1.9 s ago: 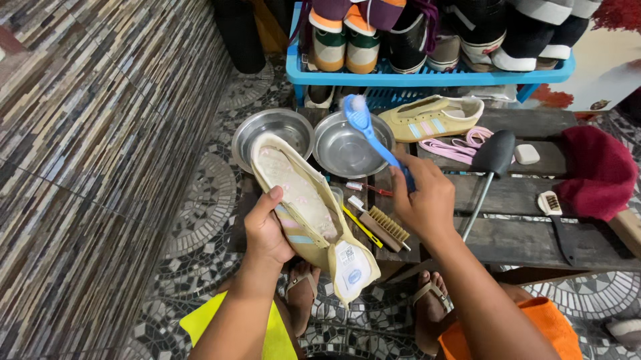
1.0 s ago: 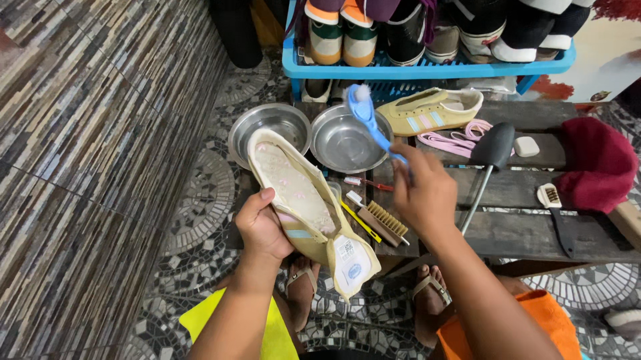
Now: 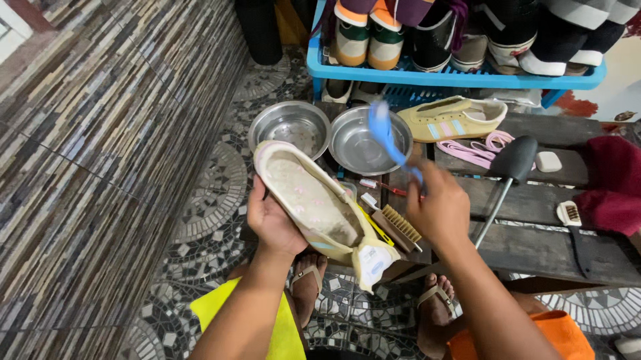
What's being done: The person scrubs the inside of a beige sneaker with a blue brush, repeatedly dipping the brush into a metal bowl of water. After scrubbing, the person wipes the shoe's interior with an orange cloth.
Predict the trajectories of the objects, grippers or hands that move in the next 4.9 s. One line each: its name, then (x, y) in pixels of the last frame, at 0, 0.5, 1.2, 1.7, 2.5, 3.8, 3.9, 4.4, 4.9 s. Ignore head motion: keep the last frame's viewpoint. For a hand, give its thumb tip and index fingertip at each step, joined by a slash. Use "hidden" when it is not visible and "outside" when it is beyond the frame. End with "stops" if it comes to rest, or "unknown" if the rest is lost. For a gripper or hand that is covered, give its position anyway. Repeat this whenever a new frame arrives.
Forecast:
beige sneaker with pastel stripes: (317, 208) (319, 209) (321, 208) (318, 208) (332, 208) (322, 200) (330, 204) (337, 209) (329, 205)
blue brush: (392, 143) (394, 142) (354, 210) (338, 211) (329, 201) (341, 219) (334, 204) (336, 200) (338, 223)
left hand: (258, 179)/(292, 154) (253, 172)/(289, 151) (259, 175)/(295, 149) (255, 180)/(287, 153) (271, 173)/(321, 160) (247, 166)/(302, 150) (263, 171)/(326, 159) (277, 168)/(338, 163) (262, 166)/(318, 163)
right hand: (412, 182)/(410, 166) (417, 182)/(410, 168) (401, 248)/(388, 229) (384, 253)/(373, 233) (378, 252)/(357, 224) (390, 274)/(370, 245) (383, 257)/(359, 229) (387, 261)/(363, 224) (392, 277)/(372, 250)

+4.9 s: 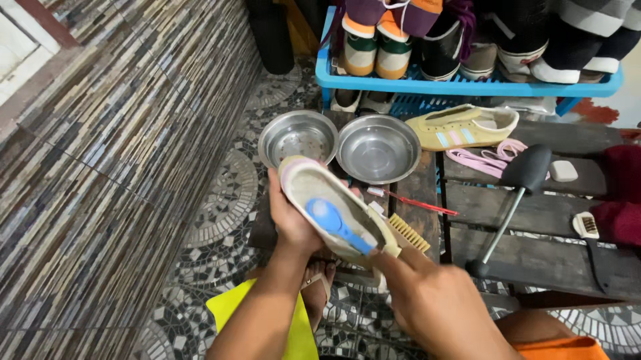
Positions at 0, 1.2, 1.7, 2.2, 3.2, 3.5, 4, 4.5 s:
beige sneaker with pastel stripes: (335, 212) (344, 212) (333, 208) (335, 212) (331, 207) (338, 209) (322, 201) (335, 209)
blue brush: (344, 230) (349, 201) (354, 217) (348, 211) (339, 231) (344, 205) (341, 225) (345, 204)
left hand: (270, 172)/(324, 169) (287, 177)/(333, 160) (270, 176)/(310, 155) (275, 174)/(321, 162) (266, 167)/(321, 162) (282, 165)/(323, 158) (256, 164)/(310, 152) (278, 174)/(317, 160)
right hand: (397, 286)/(377, 257) (393, 252)/(370, 224) (396, 274)/(376, 240) (388, 265)/(374, 236) (396, 284)/(370, 258) (385, 260)/(366, 229) (388, 286)/(364, 250) (384, 259)/(367, 227)

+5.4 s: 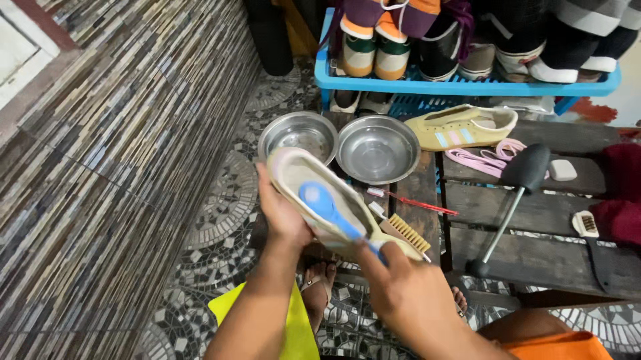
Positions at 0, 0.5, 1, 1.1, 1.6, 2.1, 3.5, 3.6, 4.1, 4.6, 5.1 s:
beige sneaker with pastel stripes: (324, 204) (335, 213) (336, 208) (324, 204) (337, 203) (336, 205) (327, 204) (335, 207) (329, 203) (334, 211) (337, 210)
blue brush: (337, 219) (340, 211) (347, 203) (349, 221) (353, 198) (348, 199) (345, 200) (343, 197) (342, 226) (340, 233) (341, 221)
left hand: (259, 168)/(300, 149) (280, 176)/(325, 163) (281, 172)/(323, 156) (262, 172)/(297, 152) (283, 171)/(327, 151) (279, 173)/(328, 155) (267, 170)/(310, 149) (277, 173)/(328, 155) (266, 169)/(322, 163) (271, 173)/(325, 171) (276, 171)/(334, 171)
right hand: (383, 268)/(360, 241) (374, 269)/(363, 232) (381, 260)/(369, 227) (388, 279)/(370, 251) (383, 249)/(371, 223) (385, 255)/(367, 222) (379, 250)/(367, 224) (387, 252)/(366, 220) (386, 274)/(374, 256) (390, 281)/(372, 265) (393, 263)/(376, 251)

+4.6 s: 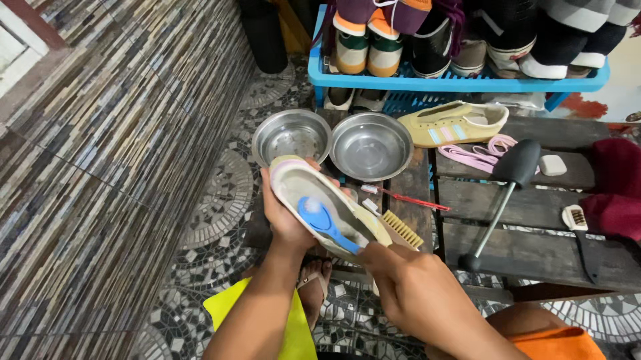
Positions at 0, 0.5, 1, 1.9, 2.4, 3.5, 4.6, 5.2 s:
beige sneaker with pastel stripes: (327, 208) (329, 207) (337, 200) (341, 203) (328, 194) (329, 197) (326, 202) (327, 203)
blue brush: (333, 230) (333, 218) (351, 226) (334, 198) (334, 210) (338, 215) (334, 220) (329, 202)
left hand: (262, 172)/(317, 169) (268, 170)/(326, 169) (272, 162)/(326, 155) (286, 171)/(335, 162) (267, 160)/(317, 148) (268, 164)/(320, 155) (264, 168)/(315, 158) (267, 167)/(324, 160)
right hand: (382, 276)/(365, 262) (385, 259)/(368, 247) (406, 272)/(394, 258) (375, 238)/(360, 228) (382, 245)/(369, 242) (378, 257)/(365, 236) (388, 265)/(372, 251) (371, 245)/(359, 229)

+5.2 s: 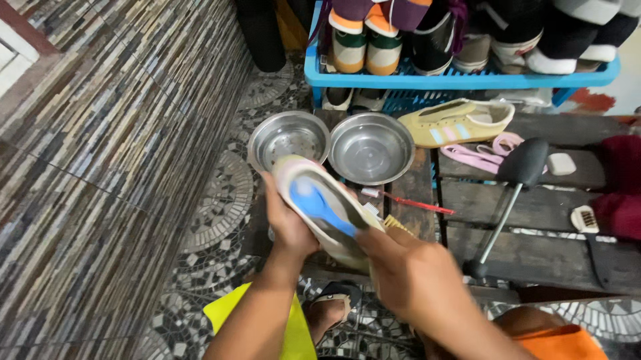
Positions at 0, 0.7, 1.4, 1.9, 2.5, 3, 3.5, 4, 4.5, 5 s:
beige sneaker with pastel stripes: (325, 212) (320, 212) (325, 213) (319, 215) (328, 212) (317, 212) (334, 221) (334, 222) (320, 216) (331, 223)
blue brush: (327, 212) (345, 227) (352, 215) (354, 226) (353, 211) (351, 219) (349, 212) (343, 206) (357, 228) (336, 222)
left hand: (262, 176)/(321, 168) (255, 179)/(304, 160) (267, 184)/(311, 163) (256, 184)/(292, 161) (271, 183)/(314, 161) (252, 181)/(298, 157) (277, 189)/(313, 175) (276, 186)/(328, 167) (255, 181)/(296, 157) (276, 183)/(322, 169)
right hand: (372, 256)/(359, 239) (397, 280)/(375, 253) (386, 267)/(371, 240) (394, 283)/(376, 248) (394, 264)/(374, 232) (398, 278)/(380, 246) (396, 272)/(382, 253) (396, 263)/(370, 229) (404, 288)/(385, 254) (373, 269)/(365, 260)

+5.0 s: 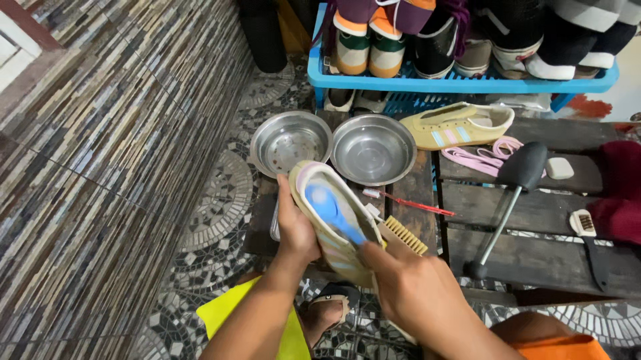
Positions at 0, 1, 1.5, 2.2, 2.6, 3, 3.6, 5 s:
blue brush: (340, 220) (360, 227) (346, 218) (338, 245) (337, 238) (350, 213) (351, 225) (356, 230)
left hand: (280, 180)/(325, 168) (278, 182)/(313, 162) (280, 181)/(327, 166) (279, 179)/(335, 179) (273, 180)/(333, 175) (277, 185)/(322, 168) (259, 184)/(306, 161) (260, 180)/(298, 158)
right hand: (376, 267)/(368, 259) (402, 287)/(381, 254) (390, 271)/(380, 260) (389, 285)/(372, 282) (384, 283)/(363, 263) (384, 274)/(372, 244) (395, 284)/(372, 252) (397, 293)/(379, 258)

